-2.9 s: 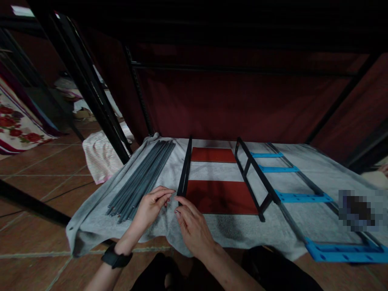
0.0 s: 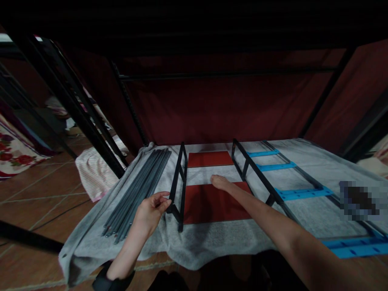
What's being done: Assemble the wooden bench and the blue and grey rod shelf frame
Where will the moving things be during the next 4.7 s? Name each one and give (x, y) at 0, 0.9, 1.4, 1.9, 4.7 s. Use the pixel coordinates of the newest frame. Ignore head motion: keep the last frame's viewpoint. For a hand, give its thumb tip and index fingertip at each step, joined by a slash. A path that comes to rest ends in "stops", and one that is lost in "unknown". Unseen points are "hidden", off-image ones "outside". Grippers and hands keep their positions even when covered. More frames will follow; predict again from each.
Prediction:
red-brown wooden board: (217, 202) (223, 211) stops
left hand: (173, 200)/(170, 195) (178, 200)/(174, 198) (172, 201)/(171, 202) (176, 200)/(176, 202) (173, 200)/(172, 203)
right hand: (214, 180)/(212, 183) (221, 196)/(219, 202) (222, 199)/(221, 205) (222, 199)/(221, 206) (220, 197)/(219, 203)

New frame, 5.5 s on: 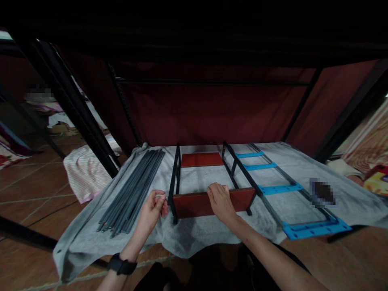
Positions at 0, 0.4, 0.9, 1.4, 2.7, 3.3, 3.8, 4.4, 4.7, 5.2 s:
left hand: (168, 195)/(166, 197) (167, 191)/(162, 205) (169, 193)/(165, 199) (165, 190)/(165, 200) (167, 193)/(164, 204) (168, 189)/(164, 206) (167, 193)/(164, 204) stops

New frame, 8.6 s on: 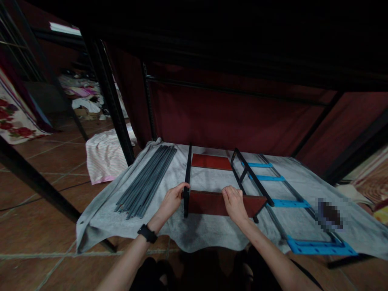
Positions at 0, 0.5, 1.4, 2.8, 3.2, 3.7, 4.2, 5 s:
left hand: (183, 191)/(190, 190) (182, 191)/(190, 189) (180, 193)/(190, 190) (184, 194)/(193, 189) (184, 194)/(193, 189) (183, 194)/(192, 185) (184, 190)/(182, 191) (187, 185)/(182, 192)

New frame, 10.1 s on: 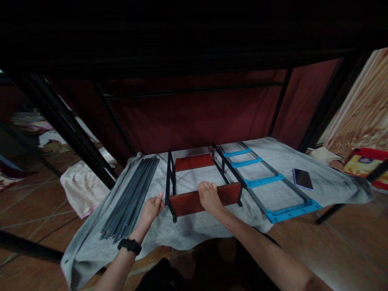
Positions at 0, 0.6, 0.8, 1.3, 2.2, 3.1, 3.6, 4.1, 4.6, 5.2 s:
left hand: (164, 193)/(162, 207) (163, 193)/(162, 205) (163, 195)/(163, 202) (163, 196)/(163, 209) (171, 200)/(172, 193) (202, 190)/(199, 180) (237, 184)/(239, 175) (237, 183)/(237, 176) (238, 183)/(237, 182) (240, 182)/(237, 181)
right hand: (200, 188)/(198, 193) (199, 188)/(198, 193) (199, 188)/(198, 193) (200, 188)/(199, 192) (201, 190)/(199, 193) (253, 181)/(251, 181) (248, 180)/(244, 180) (244, 179)/(241, 180) stops

